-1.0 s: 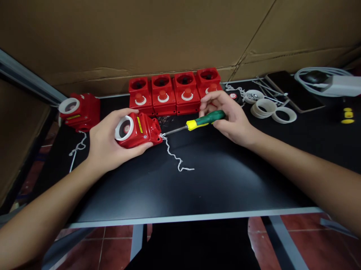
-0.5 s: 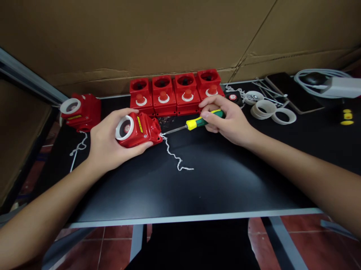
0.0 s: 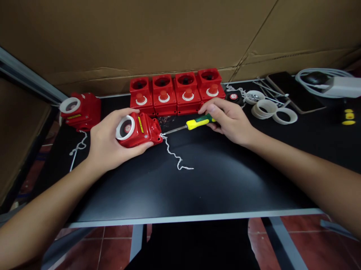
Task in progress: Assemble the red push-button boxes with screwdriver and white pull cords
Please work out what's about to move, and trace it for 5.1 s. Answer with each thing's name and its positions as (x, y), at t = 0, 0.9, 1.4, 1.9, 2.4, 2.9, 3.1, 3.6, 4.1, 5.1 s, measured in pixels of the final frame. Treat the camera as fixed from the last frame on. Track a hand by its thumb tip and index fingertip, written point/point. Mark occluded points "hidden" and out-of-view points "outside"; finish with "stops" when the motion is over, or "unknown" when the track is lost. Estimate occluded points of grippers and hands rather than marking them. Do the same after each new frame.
red push-button box with white ring: (139, 130) (140, 130) (139, 130) (140, 130) (144, 135) (147, 130) (147, 130) (147, 131) (147, 130) (145, 134)
green and yellow screwdriver: (196, 123) (195, 123) (195, 124) (196, 119) (198, 116) (195, 123) (195, 124) (195, 123) (196, 122) (189, 130)
left hand: (151, 140)/(140, 113) (150, 140)/(140, 113) (151, 141)/(141, 113) (151, 141)/(142, 113) (153, 146)/(149, 115) (155, 156)/(168, 155) (154, 155)/(169, 156) (154, 155)/(166, 152) (154, 154)/(162, 152) (148, 145)/(150, 149)
right hand: (206, 106)/(200, 115) (204, 105)/(201, 109) (206, 104)/(198, 112) (203, 111)/(202, 102) (205, 105)/(206, 101) (201, 111)/(204, 113) (201, 113)/(204, 113) (202, 112)/(204, 113) (206, 109)/(206, 110) (196, 124)/(204, 120)

